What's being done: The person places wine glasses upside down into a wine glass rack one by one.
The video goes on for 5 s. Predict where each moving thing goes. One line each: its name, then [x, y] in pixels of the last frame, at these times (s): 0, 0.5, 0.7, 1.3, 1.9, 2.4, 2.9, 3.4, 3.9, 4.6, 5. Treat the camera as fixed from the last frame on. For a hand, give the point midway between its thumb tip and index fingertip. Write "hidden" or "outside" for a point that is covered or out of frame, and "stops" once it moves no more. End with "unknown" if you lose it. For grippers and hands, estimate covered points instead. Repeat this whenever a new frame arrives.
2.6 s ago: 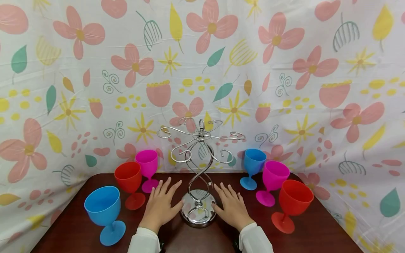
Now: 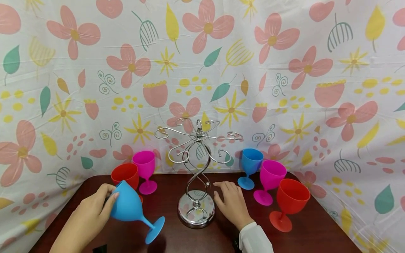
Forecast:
blue plastic wine glass: [132, 209] [150, 205] [157, 205] [174, 208] [177, 210] [180, 207] [192, 204] [206, 199] [219, 189] [228, 183] [225, 171]
left hand: [124, 195] [140, 188] [147, 188] [166, 192] [173, 193] [176, 194] [185, 193] [193, 179] [196, 180] stops
right hand: [220, 189] [218, 189] [214, 191] [193, 205] [185, 213] [189, 205] [203, 202] [214, 188] [227, 177] [234, 171] [235, 152]

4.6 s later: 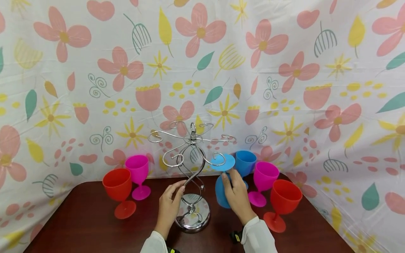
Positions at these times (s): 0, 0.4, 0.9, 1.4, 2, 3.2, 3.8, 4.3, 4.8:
blue plastic wine glass: [223, 186] [220, 174] [215, 153] [204, 151] [202, 152] [203, 152] stops
right hand: [229, 172] [228, 155] [223, 135] [211, 133] [206, 136] [210, 136] [213, 143] [220, 156] [217, 173]

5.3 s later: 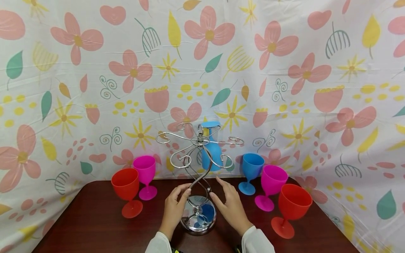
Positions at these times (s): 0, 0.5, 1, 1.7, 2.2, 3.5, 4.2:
red plastic wine glass: [127, 189] [127, 189] [127, 189] [127, 189] [128, 187] [148, 194] [165, 201]
left hand: [196, 187] [197, 187] [188, 180] [146, 176] [143, 180] [144, 178] [157, 183]

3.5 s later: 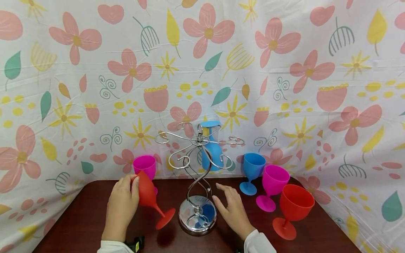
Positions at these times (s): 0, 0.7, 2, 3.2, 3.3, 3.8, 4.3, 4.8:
red plastic wine glass: [147, 195] [165, 201] [186, 209] [195, 208] [196, 208] [200, 211] [204, 212] [218, 203]
left hand: [143, 179] [156, 184] [183, 193] [192, 195] [191, 193] [197, 185] stops
right hand: [220, 191] [215, 197] [200, 208] [206, 205] [208, 207] [212, 209] [216, 207] [227, 189]

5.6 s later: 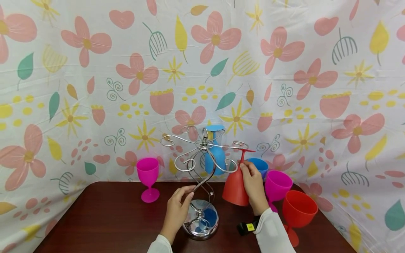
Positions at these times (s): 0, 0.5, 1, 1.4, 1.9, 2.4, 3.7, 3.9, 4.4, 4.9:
red plastic wine glass: [237, 183] [238, 172] [230, 173] [230, 175] [236, 176] [237, 175] [232, 171] stops
right hand: [247, 162] [248, 153] [237, 151] [237, 153] [244, 153] [245, 153] [242, 155] [243, 156] [248, 160] [252, 167]

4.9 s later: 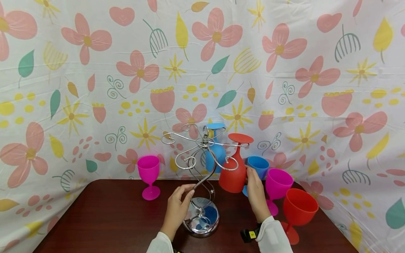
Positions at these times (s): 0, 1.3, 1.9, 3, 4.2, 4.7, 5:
magenta plastic wine glass: [149, 174] [149, 174] [149, 174] [150, 175] [147, 180] [156, 195] [163, 198]
left hand: [201, 189] [201, 188] [200, 188] [163, 167] [151, 176] [146, 183] [151, 185]
right hand: [253, 165] [231, 192] [228, 193] [228, 193] [225, 197] [220, 205] [219, 207]

